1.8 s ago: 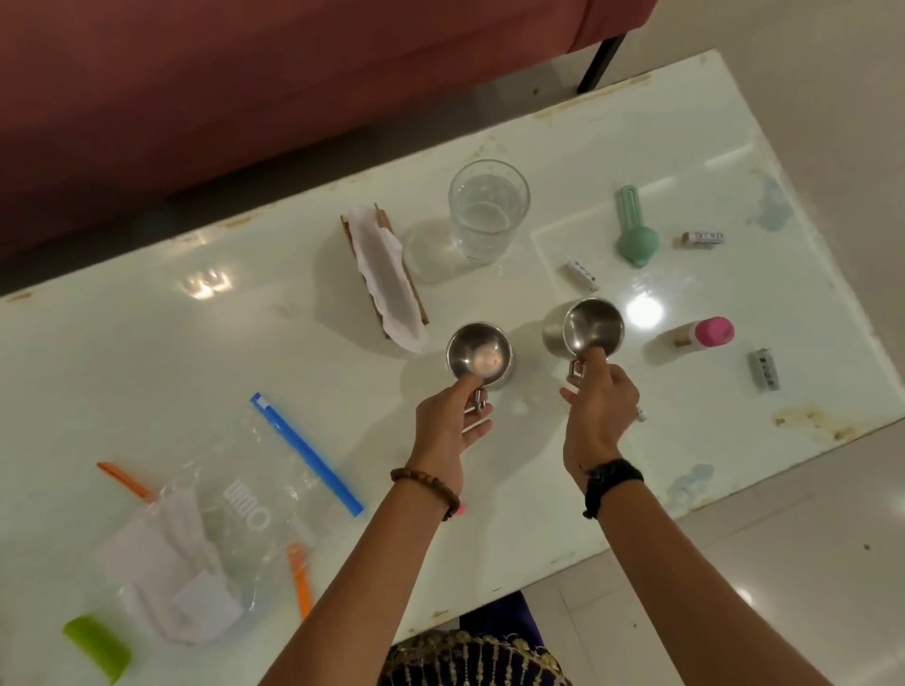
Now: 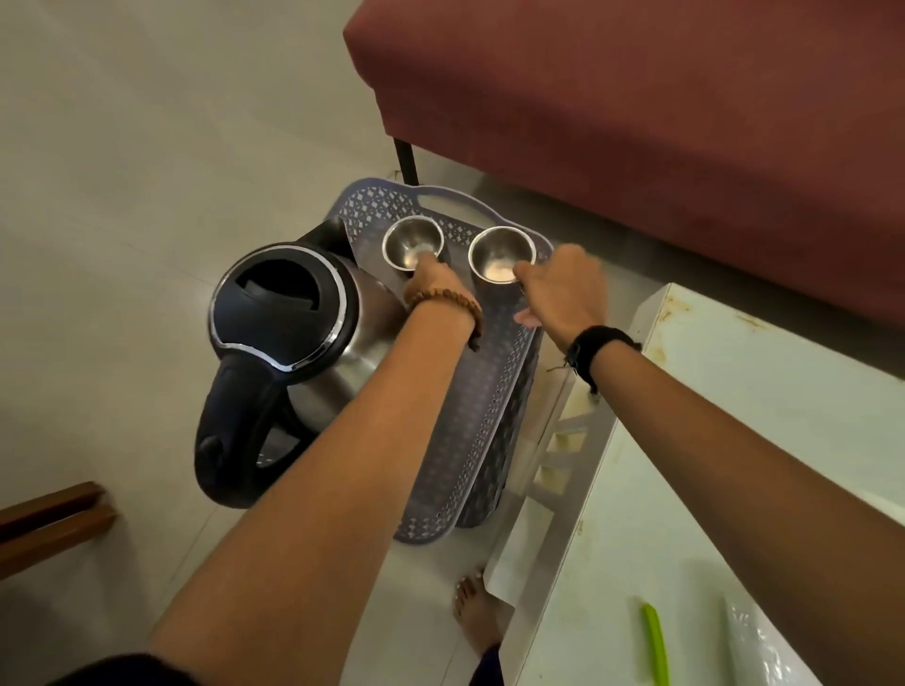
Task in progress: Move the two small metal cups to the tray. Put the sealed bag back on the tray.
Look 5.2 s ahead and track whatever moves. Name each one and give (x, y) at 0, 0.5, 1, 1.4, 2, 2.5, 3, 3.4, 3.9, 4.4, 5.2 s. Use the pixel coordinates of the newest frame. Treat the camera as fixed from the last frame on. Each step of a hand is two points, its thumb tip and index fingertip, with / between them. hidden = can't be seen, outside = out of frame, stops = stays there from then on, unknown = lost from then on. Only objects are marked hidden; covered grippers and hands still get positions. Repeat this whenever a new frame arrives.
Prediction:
small steel cup: (502, 255) (487, 262) stops
clear zip bag with blue seal: (771, 648) (771, 648) (771, 648) (771, 648) (799, 652) (847, 668) outside (886, 684) outside (895, 626) (659, 400)
right hand: (524, 260)/(537, 284) (524, 258)/(525, 266) (739, 440)/(715, 434) outside outside outside outside outside outside outside (749, 489)/(736, 440)

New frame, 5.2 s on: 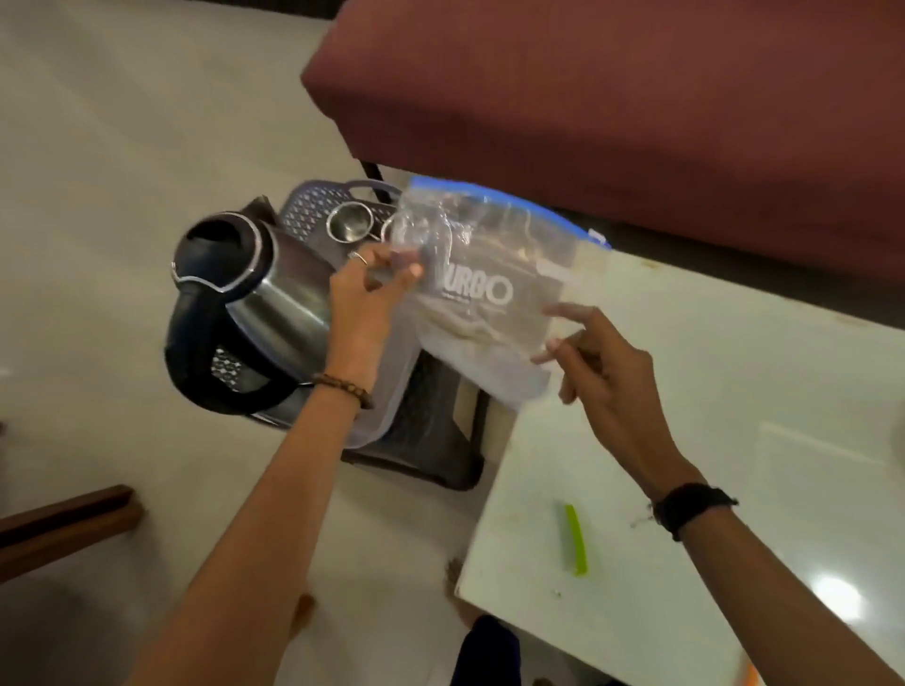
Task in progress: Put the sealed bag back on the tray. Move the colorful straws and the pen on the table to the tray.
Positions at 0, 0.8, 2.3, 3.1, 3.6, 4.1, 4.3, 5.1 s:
clear zip bag with blue seal: (488, 287) (360, 220) (346, 234) stops
thin curved orange clip stick: (680, 453) (680, 453) (680, 453) (680, 453) (683, 460) (435, 340) (362, 330) (359, 391)
straight orange clip stick: (751, 675) (751, 675) (751, 675) (751, 675) (728, 618) (477, 380) (387, 340) (372, 392)
left hand: (419, 267)/(413, 255) (390, 284)/(336, 232) (628, 534)/(642, 519) (657, 538)/(644, 486) (678, 488)/(684, 477) (429, 371)/(427, 368) (351, 360)/(353, 360) (583, 512)/(555, 496)
right hand: (556, 342)/(545, 309) (414, 232)/(385, 207) (724, 559)/(719, 552) (739, 627)/(776, 624) (742, 600)/(758, 578) (485, 365)/(520, 338) (395, 325)/(402, 307) (612, 475)/(626, 454)

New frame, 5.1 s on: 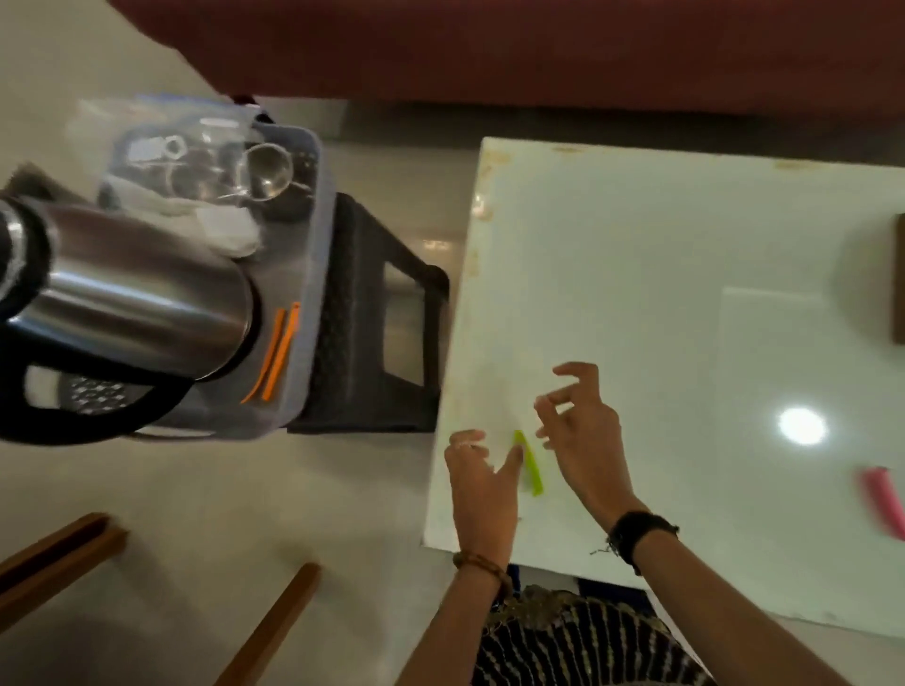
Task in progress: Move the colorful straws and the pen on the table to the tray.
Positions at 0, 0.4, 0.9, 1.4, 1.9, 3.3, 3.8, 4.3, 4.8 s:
lime green clip stick: (529, 463) (590, 442) (774, 439) (635, 352) (208, 348) hidden hidden hidden hidden
pink clip stick: (885, 501) (885, 501) (871, 494) (677, 380) (220, 333) hidden hidden hidden hidden
left hand: (521, 440)/(491, 431) (624, 455)/(608, 448) (747, 468)/(756, 441) (624, 393)/(626, 365) (209, 379)/(190, 362) outside outside outside outside
right hand: (542, 396)/(553, 371) (788, 473)/(814, 452) (900, 514)/(888, 495) (684, 382)/(686, 371) (221, 317)/(234, 295) outside outside outside outside

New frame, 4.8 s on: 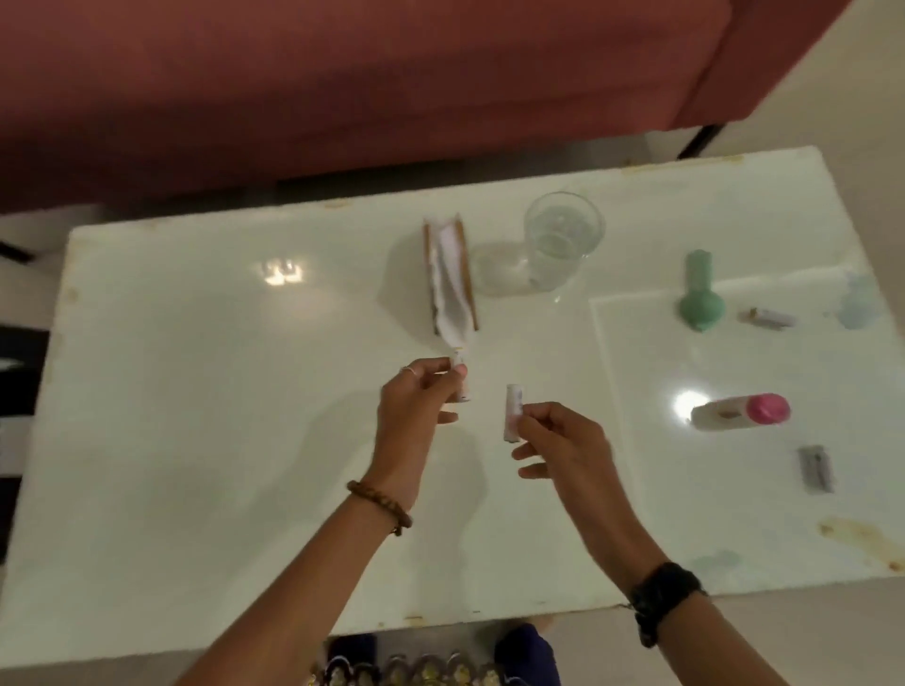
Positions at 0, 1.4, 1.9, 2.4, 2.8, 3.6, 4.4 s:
small white battery: (513, 413) outside hidden hidden hidden hidden hidden
small white battery: (771, 317) (771, 317) (771, 317) (771, 317) (771, 317) (835, 330) outside
small white battery: (819, 468) (819, 468) (819, 468) (819, 468) (826, 458) (847, 430) outside
left hand: (462, 365)/(465, 361) outside outside (566, 438)/(576, 440) (801, 372)/(815, 375) (833, 343)/(843, 322) outside
right hand: (515, 418)/(506, 420) outside (32, 449)/(16, 450) (607, 433)/(597, 427) (850, 459)/(840, 454) (854, 428)/(844, 417) outside

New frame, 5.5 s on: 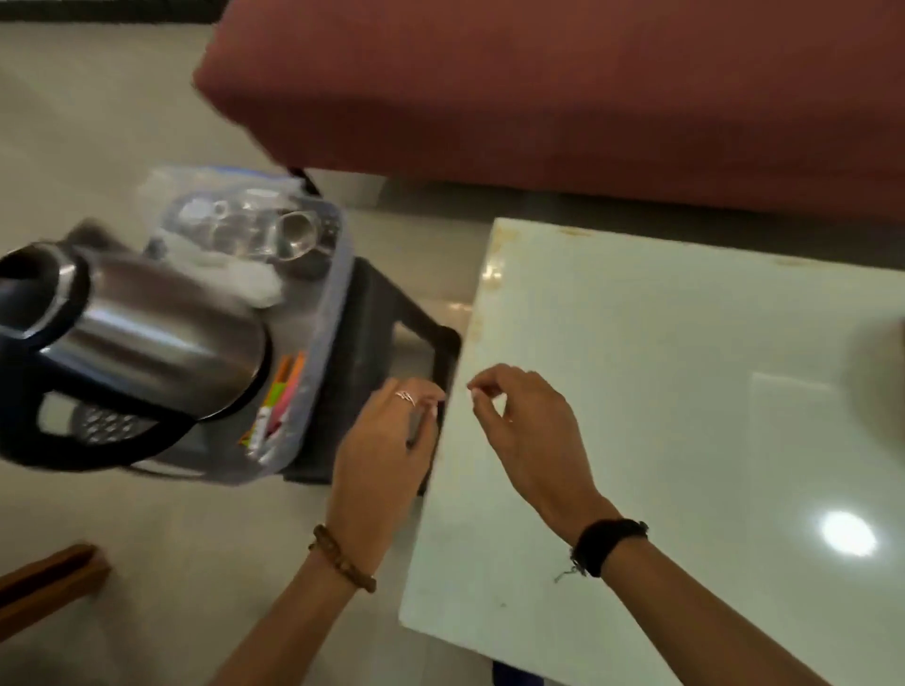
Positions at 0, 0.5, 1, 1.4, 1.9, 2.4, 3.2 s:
mint green silicone bulb with loop handle: outside outside outside outside outside (424, 321) (288, 313)
small bottle with pink cap: outside outside outside outside outside (500, 358) (290, 300)
left hand: (430, 407)/(436, 397) outside outside outside outside (439, 364)/(429, 321) (300, 351)/(298, 335)
right hand: (473, 391)/(467, 392) outside outside outside outside (492, 384)/(493, 345) (294, 292)/(295, 291)

